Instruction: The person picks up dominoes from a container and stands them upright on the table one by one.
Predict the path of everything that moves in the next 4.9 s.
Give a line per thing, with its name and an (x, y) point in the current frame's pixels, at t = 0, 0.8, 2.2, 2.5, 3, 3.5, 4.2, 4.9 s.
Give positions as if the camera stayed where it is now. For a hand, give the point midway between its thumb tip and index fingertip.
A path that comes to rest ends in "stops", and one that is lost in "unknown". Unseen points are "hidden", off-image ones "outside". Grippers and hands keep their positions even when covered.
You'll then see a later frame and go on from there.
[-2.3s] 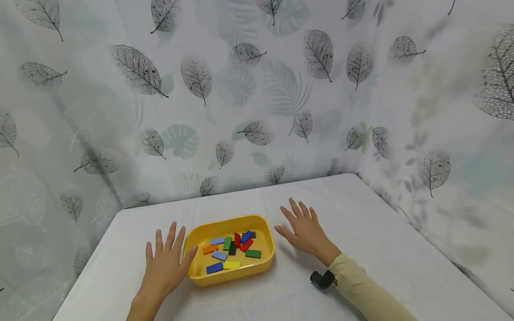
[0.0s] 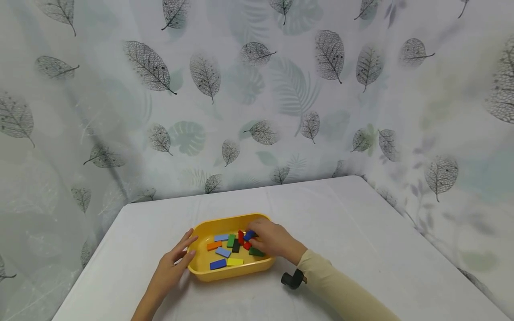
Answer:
dark blue domino: (250, 235) (249, 236) (246, 240) (246, 240) (248, 238) (250, 230) (261, 215) (279, 210)
right hand: (249, 239) (250, 239) (247, 240) (248, 243) (248, 242) (249, 234) (261, 219) (279, 213)

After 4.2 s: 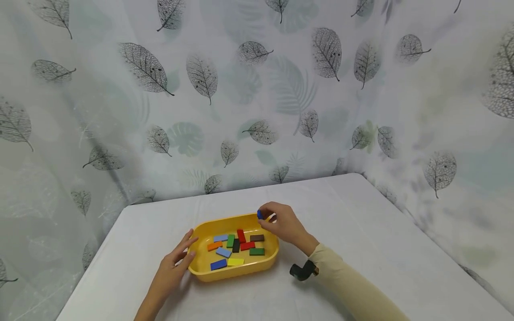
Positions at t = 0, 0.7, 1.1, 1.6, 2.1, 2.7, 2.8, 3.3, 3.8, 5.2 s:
dark blue domino: (260, 215) (279, 210) (283, 208) (286, 213) (287, 217) stops
right hand: (260, 218) (279, 212) (284, 212) (286, 216) (287, 219) (288, 221) (288, 221) (288, 222) (288, 221) (250, 251)

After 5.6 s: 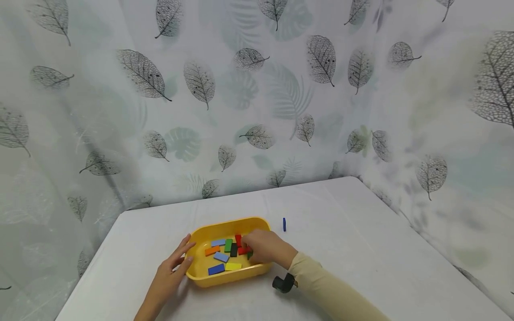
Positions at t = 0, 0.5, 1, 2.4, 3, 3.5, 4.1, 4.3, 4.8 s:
dark green domino: (250, 255) (250, 254) (249, 253) (247, 235) (256, 221) (264, 215) (272, 208) (275, 207) (283, 205)
right hand: (249, 258) (249, 258) (248, 257) (246, 238) (255, 226) (264, 218) (272, 211) (275, 209) (283, 208)

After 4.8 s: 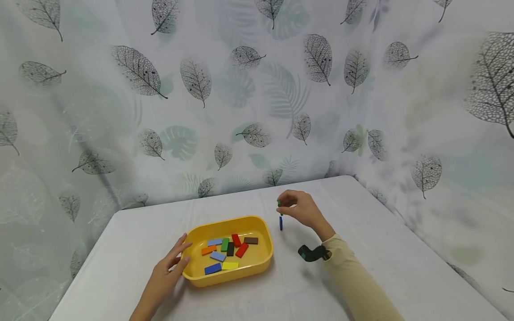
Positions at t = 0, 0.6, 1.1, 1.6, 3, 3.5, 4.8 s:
dark green domino: (279, 204) (285, 208) (287, 212) (287, 217) (289, 221) stops
right hand: (279, 207) (285, 209) (287, 213) (288, 218) (289, 222) (288, 211) (246, 245)

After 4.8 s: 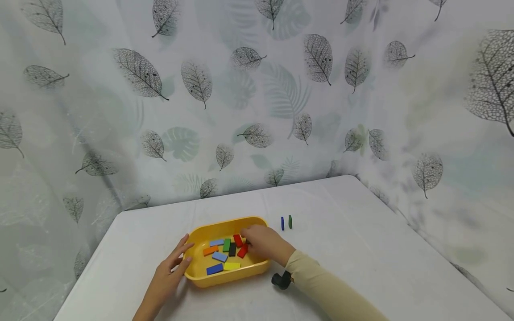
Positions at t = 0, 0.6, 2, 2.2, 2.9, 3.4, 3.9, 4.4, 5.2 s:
brown domino: (247, 242) hidden (247, 242) (246, 240) (247, 234) (253, 225) (266, 209) (276, 204) (287, 202)
right hand: (247, 245) (248, 249) (247, 247) (245, 245) (243, 239) (251, 227) (265, 213) (275, 207) (287, 204)

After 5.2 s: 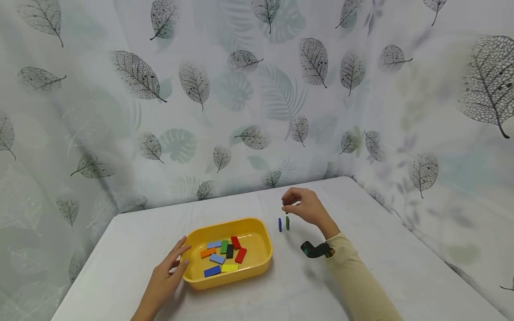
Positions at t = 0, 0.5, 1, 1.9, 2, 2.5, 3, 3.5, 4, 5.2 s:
brown domino: (284, 203) (290, 204) (293, 209) (294, 217) stops
right hand: (284, 205) (289, 205) (293, 209) (294, 217) (295, 217) (295, 219) (295, 220) (297, 212) (265, 215) (239, 260)

